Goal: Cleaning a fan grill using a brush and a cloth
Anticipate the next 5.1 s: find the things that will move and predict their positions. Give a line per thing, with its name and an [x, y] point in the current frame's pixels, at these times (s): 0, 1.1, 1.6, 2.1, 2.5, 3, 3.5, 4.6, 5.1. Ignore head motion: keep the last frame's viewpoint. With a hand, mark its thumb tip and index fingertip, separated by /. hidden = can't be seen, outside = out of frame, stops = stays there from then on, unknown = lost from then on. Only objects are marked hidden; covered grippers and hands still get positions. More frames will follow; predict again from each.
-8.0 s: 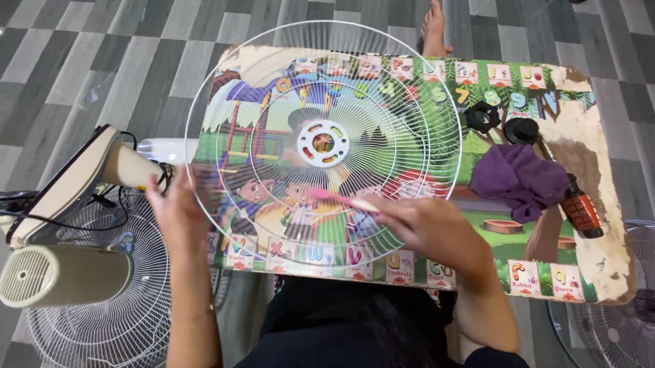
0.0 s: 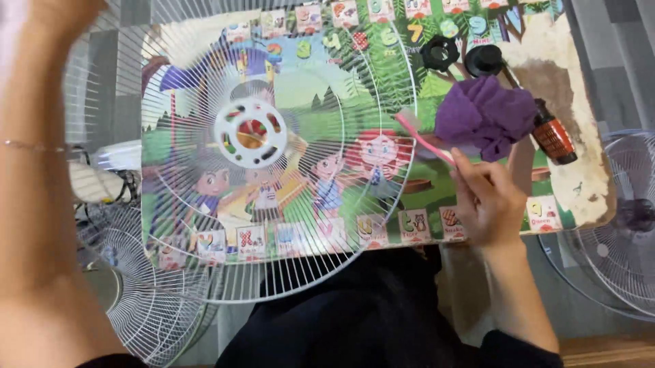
white wire fan grill with round hub: [250, 133] [285, 174] [247, 189] [250, 174] [238, 176] [239, 172] [238, 172] [239, 165] [243, 159]
pink toothbrush: [438, 151] [306, 228] stops
purple cloth: [485, 116] [486, 134] [476, 109] [264, 132] [245, 137] [270, 145] [274, 140] [304, 129] [312, 145]
left hand: outside/[135, 11] [254, 263]/[256, 226] [297, 324]/[315, 297] [307, 319]/[326, 290] [288, 311]/[320, 286] [289, 314]/[319, 287] [287, 317]/[317, 292] [293, 301]/[316, 275] [275, 302]/[301, 279]
right hand: [453, 172]/[451, 157] [480, 148]/[486, 143] outside [297, 70]/[286, 62] [218, 164]/[203, 141] [264, 230]/[277, 171] [266, 218]/[281, 155] [301, 192]/[319, 153] [295, 178]/[288, 154]

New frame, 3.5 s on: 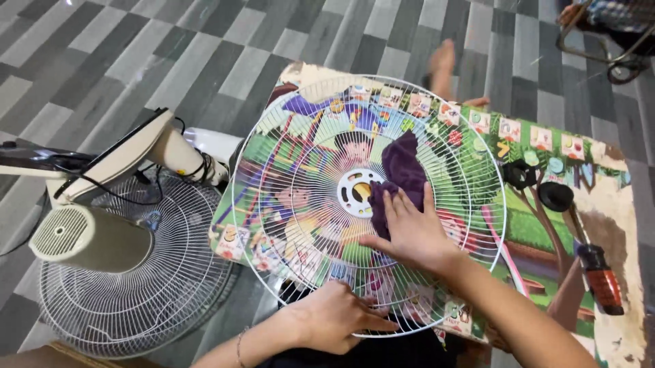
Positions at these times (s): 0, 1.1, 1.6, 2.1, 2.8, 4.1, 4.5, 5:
white wire fan grill with round hub: [361, 192] [364, 187] [372, 184] [366, 182] [366, 182] [367, 178] [371, 174] [370, 170]
purple cloth: [399, 179] [427, 180] [428, 196] [426, 189] [423, 193] [422, 204] [401, 202] [392, 194]
left hand: [364, 338]/[396, 327] [374, 326]/[397, 311] [360, 319]/[387, 308] outside outside [353, 299]/[354, 289] [361, 293]/[354, 291] [362, 289]/[356, 288]
right hand: [361, 240]/[388, 193] [404, 231]/[421, 205] [399, 216]/[396, 195] [400, 236]/[400, 209] [394, 241]/[398, 208] [356, 259]/[371, 223] [329, 250]/[335, 223] [316, 248]/[318, 203]

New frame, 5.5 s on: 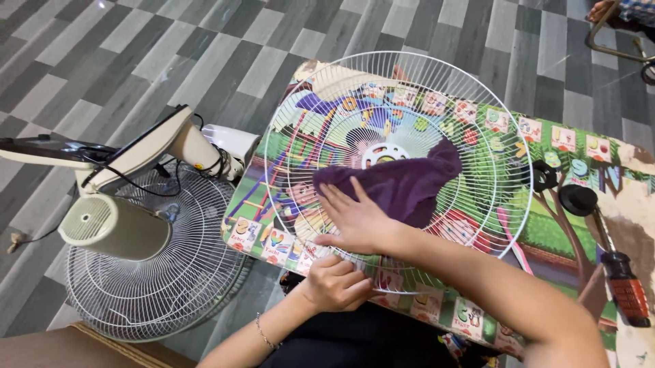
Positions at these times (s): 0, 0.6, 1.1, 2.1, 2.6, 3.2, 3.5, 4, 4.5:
white wire fan grill with round hub: [386, 165] [394, 165] [398, 159] [400, 168] [401, 167] [401, 166] [405, 157] [405, 158] [408, 162]
purple cloth: [399, 186] [413, 176] [398, 173] [418, 171] [407, 166] [417, 170] [417, 184] [431, 172] [449, 176]
left hand: [373, 281]/[363, 282] [376, 276]/[361, 278] [372, 275]/[364, 274] [379, 279]/[368, 278] [382, 280]/[366, 280] [386, 281]/[366, 281] [363, 267]/[347, 264] [372, 270]/[349, 261] [372, 266]/[347, 260]
right hand: [315, 235]/[317, 190] [310, 171]/[330, 137] [314, 199]/[325, 165] [338, 166]/[379, 178] [354, 140]/[393, 121] [396, 143]/[432, 133] [392, 168]/[433, 155] [423, 138]/[459, 143] [477, 193]/[502, 194]

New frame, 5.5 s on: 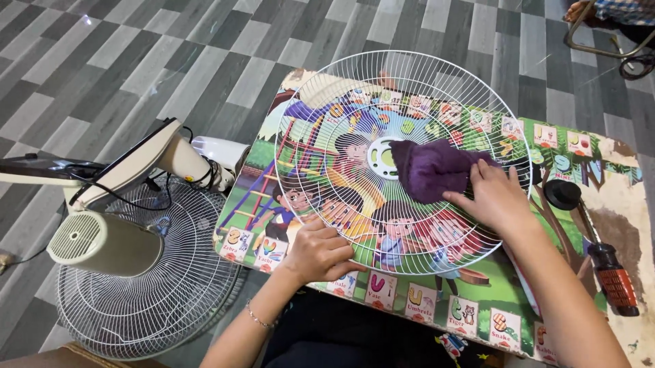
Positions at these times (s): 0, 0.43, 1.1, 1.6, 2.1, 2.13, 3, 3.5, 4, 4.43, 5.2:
white wire fan grill with round hub: [392, 157] [396, 157] [399, 159] [400, 159] [400, 160] [400, 161] [404, 163] [401, 159] stops
purple cloth: [435, 170] [443, 182] [427, 182] [434, 199] [435, 213] [435, 213] [435, 212] [429, 208] [428, 195] [426, 207] [421, 202]
left hand: [367, 264]/[342, 258] [358, 260]/[337, 251] [365, 261]/[351, 256] [362, 260]/[348, 254] [356, 252]/[347, 252] [355, 253]/[347, 253] [357, 256]/[345, 253] stops
right hand: [446, 195]/[475, 169] [456, 230]/[492, 244] [441, 216]/[453, 210] [420, 261]/[432, 232] [431, 290]/[426, 263] [432, 288]/[428, 264] [416, 267]/[430, 235] [408, 286]/[413, 262] [381, 257]/[400, 219] [390, 275]/[391, 240] [365, 253]/[366, 218]

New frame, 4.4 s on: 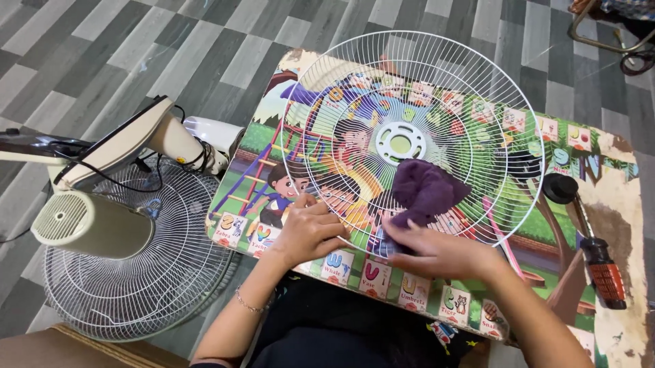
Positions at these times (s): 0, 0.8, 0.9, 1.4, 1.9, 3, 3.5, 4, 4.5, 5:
purple cloth: [425, 194] [420, 190] [419, 191] [419, 192] [421, 190] [415, 195] [414, 191] [409, 195] [401, 198] [400, 192]
right hand: [386, 261]/[388, 228] [362, 239]/[363, 204] [364, 239]/[363, 203] [370, 271]/[379, 233] [359, 256]/[373, 215] [360, 270]/[372, 224] [349, 263]/[358, 204] [337, 260]/[350, 200] [333, 275]/[336, 215] [333, 254]/[337, 205]

